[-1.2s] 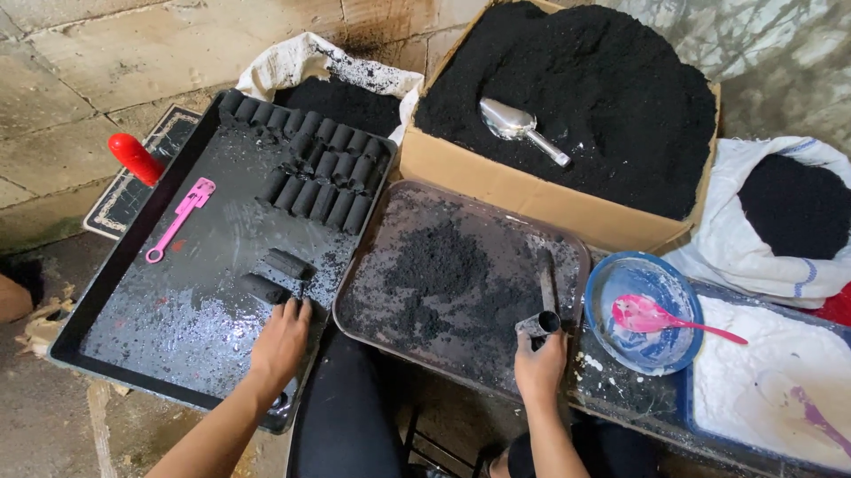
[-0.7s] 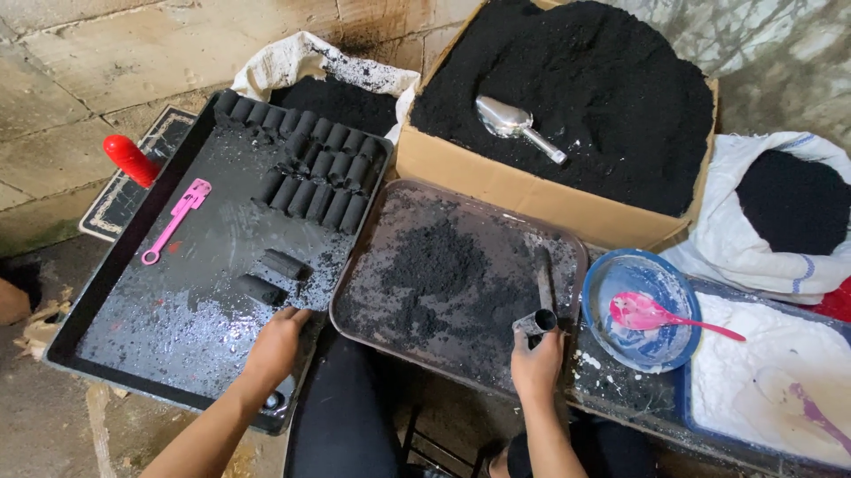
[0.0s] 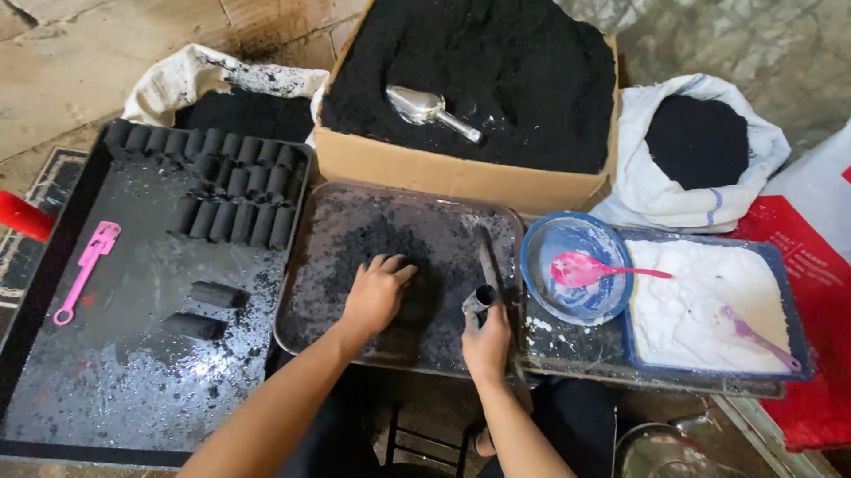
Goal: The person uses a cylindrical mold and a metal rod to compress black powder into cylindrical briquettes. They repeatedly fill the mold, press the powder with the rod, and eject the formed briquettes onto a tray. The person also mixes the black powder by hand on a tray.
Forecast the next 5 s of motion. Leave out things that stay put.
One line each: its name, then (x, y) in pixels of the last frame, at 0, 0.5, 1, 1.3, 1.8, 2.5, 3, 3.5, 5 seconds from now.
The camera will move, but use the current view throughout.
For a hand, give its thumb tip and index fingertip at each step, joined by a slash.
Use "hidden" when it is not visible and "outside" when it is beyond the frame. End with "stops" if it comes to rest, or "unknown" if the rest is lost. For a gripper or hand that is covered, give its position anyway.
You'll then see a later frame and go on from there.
left hand: (402, 285)/(412, 271) (384, 319)/(338, 269) (390, 296)/(360, 247) (376, 326)/(363, 251) (379, 293)/(360, 228) (362, 283)/(372, 253) (357, 291)/(362, 264) (364, 277)/(353, 247) (361, 292)/(368, 255)
right hand: (468, 311)/(481, 296) (469, 311)/(491, 300) (421, 328)/(448, 307) (402, 298)/(415, 267) (387, 268)/(394, 241) (399, 276)/(388, 255) (389, 273)/(372, 253) (380, 276)/(393, 253) (390, 285)/(382, 255)

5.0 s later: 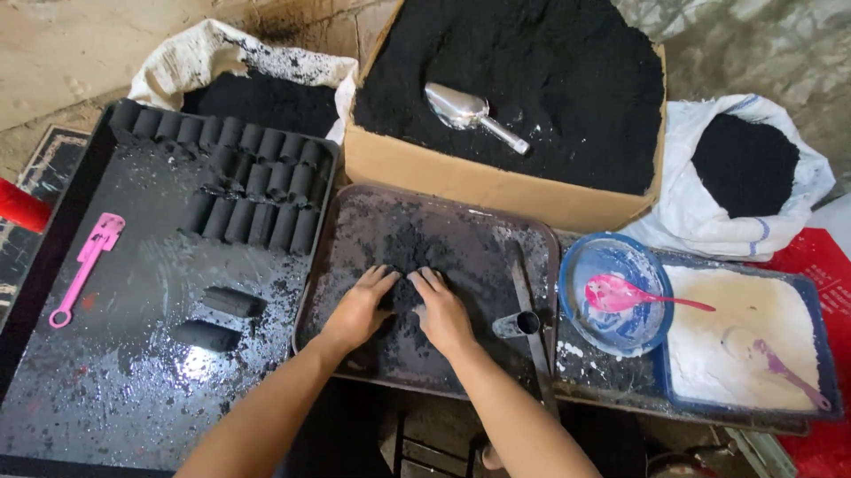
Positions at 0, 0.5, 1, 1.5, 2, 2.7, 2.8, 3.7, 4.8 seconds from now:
left hand: (389, 312)/(399, 271) (390, 283)/(400, 251) (390, 304)/(362, 272) (386, 369)/(384, 284) (404, 314)/(356, 248) (388, 253)/(372, 230) (397, 248)/(387, 230) (397, 257)/(405, 239) (418, 341)/(374, 272)
right hand: (421, 306)/(413, 273) (422, 268)/(415, 245) (416, 305)/(439, 277) (424, 321)/(438, 306) (416, 321)/(438, 279) (452, 274)/(470, 259) (442, 269)/(458, 252) (437, 284)/(434, 262) (439, 300)/(449, 275)

